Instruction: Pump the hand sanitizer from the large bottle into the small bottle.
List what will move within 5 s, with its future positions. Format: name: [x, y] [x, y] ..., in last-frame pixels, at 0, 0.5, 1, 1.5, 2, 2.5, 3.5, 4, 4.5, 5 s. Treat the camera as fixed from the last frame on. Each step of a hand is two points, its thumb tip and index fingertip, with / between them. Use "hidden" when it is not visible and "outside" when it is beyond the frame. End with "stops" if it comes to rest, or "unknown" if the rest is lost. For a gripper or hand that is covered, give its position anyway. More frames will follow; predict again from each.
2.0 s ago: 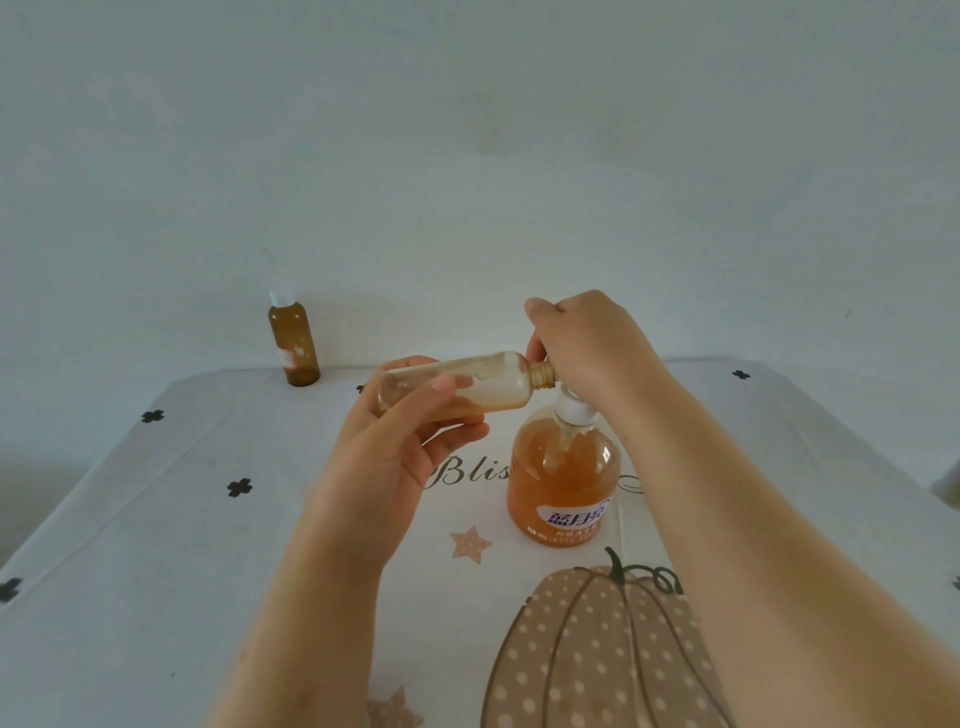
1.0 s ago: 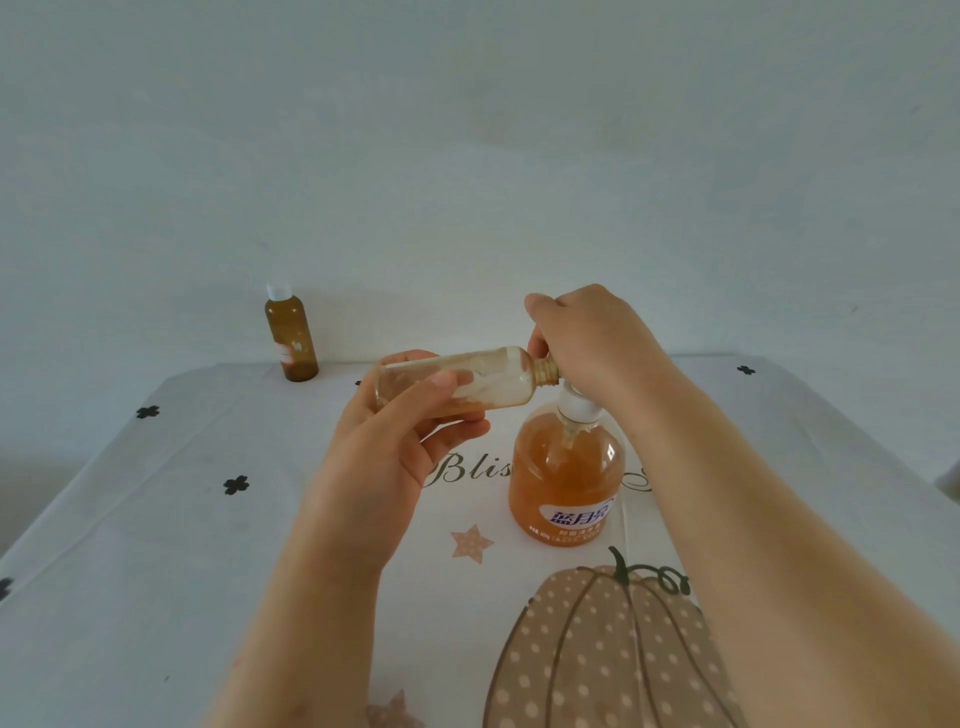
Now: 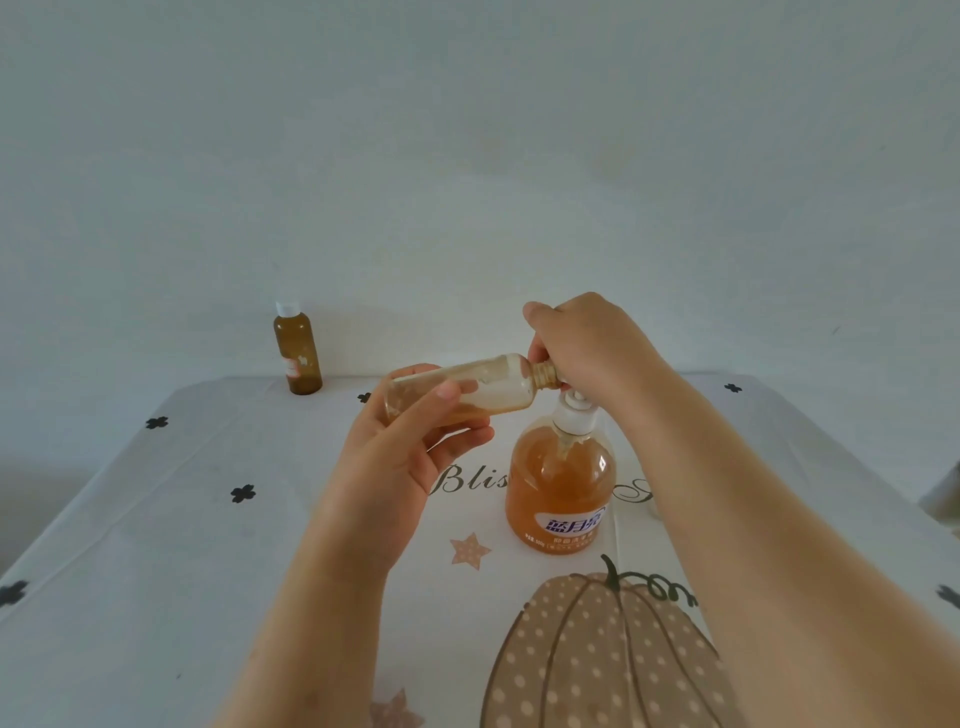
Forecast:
left hand: [445, 381]/[453, 373] [447, 391]/[455, 379] [447, 387]/[453, 373] [446, 394]/[453, 381] [449, 395]/[454, 376] stops

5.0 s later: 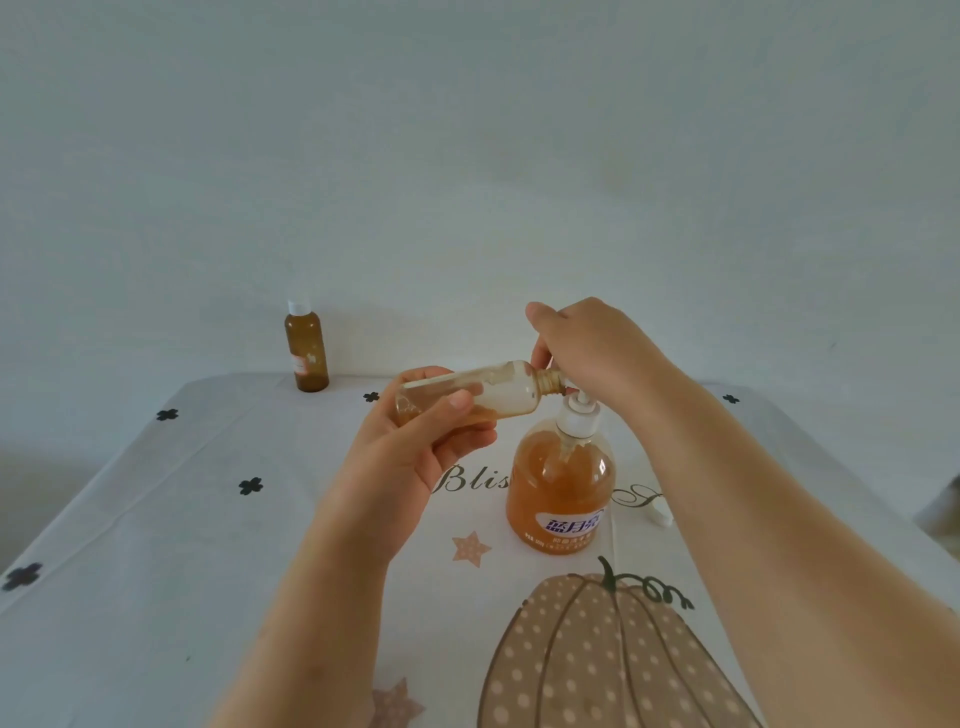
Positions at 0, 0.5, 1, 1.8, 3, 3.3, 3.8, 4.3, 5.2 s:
right hand: [535, 303]/[531, 367] [529, 311]/[531, 374] [532, 318]/[530, 377] [542, 306]/[540, 361] [543, 313]/[535, 364] [540, 316]/[535, 374] [541, 320]/[537, 370] [533, 312]/[531, 363] [549, 317]/[541, 371]

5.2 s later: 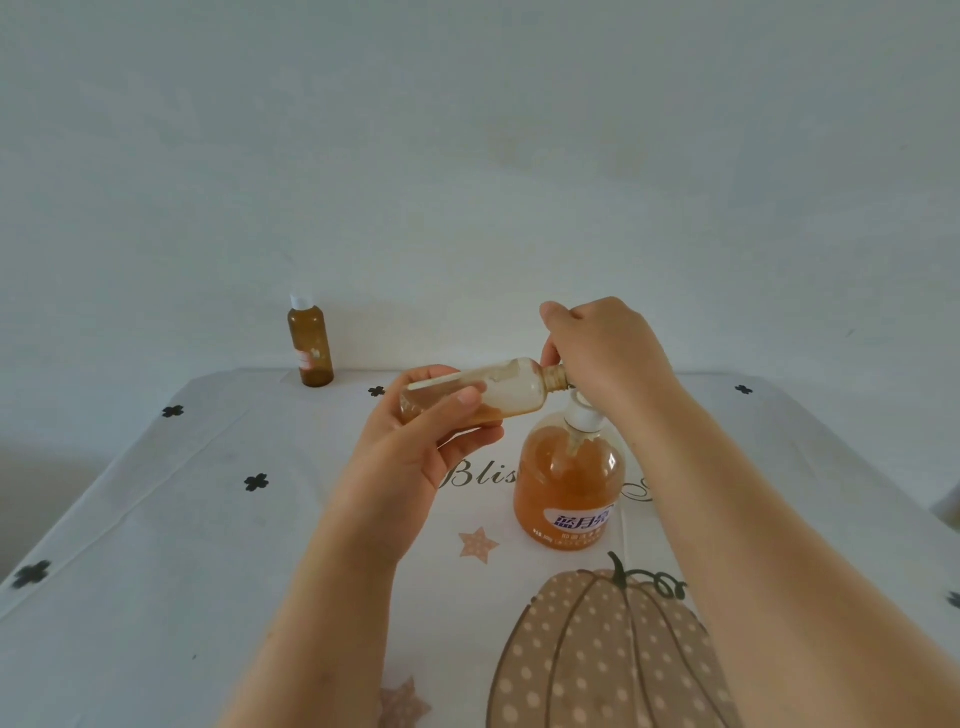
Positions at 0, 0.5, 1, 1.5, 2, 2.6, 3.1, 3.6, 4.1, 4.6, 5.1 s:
right hand: [555, 309]/[547, 364] [550, 303]/[547, 355] [557, 309]/[551, 361] [551, 300]/[552, 352] [558, 299]/[556, 353] [558, 308]/[552, 361] [536, 293]/[549, 354] [539, 314]/[538, 368] [541, 301]/[540, 360] [551, 302]/[542, 356] [562, 324]/[545, 360]

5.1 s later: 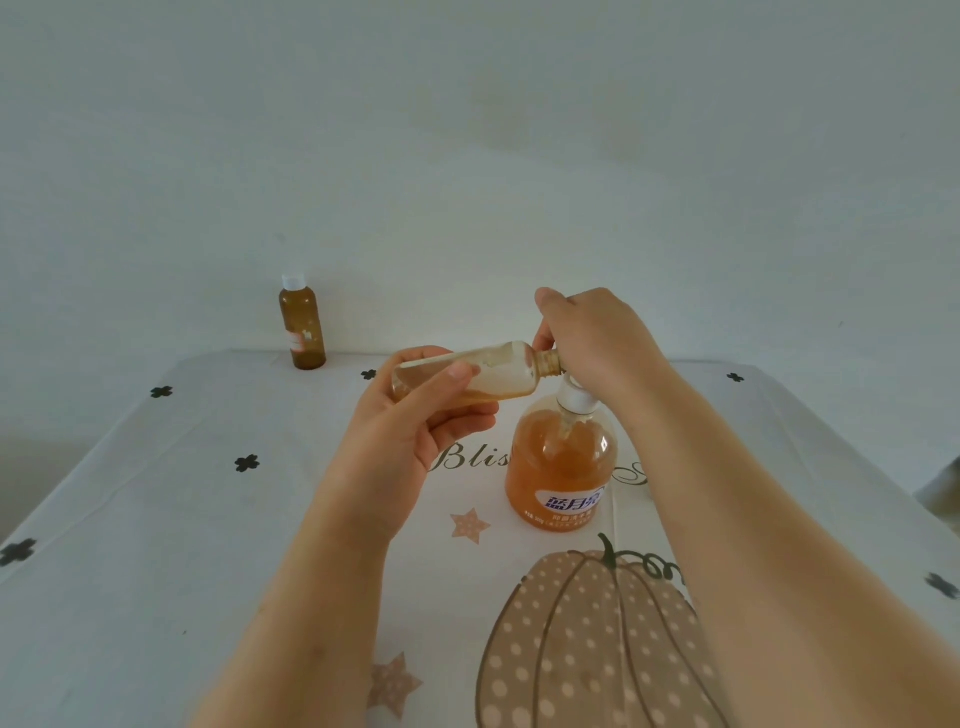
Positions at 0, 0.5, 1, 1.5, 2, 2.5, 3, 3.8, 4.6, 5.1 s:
left hand: [461, 364]/[462, 353] [458, 358]/[465, 352] [459, 356]/[462, 358] [457, 356]/[464, 358] [455, 354]/[464, 353] [457, 365]/[462, 358] [464, 368]/[465, 358] [465, 371]/[458, 350] [468, 368]/[451, 337] [479, 372]/[454, 340]
right hand: [558, 305]/[540, 342] [545, 276]/[541, 335] [547, 289]/[533, 349] [546, 292]/[533, 346] [538, 296]/[529, 349] [542, 304]/[532, 351] stops

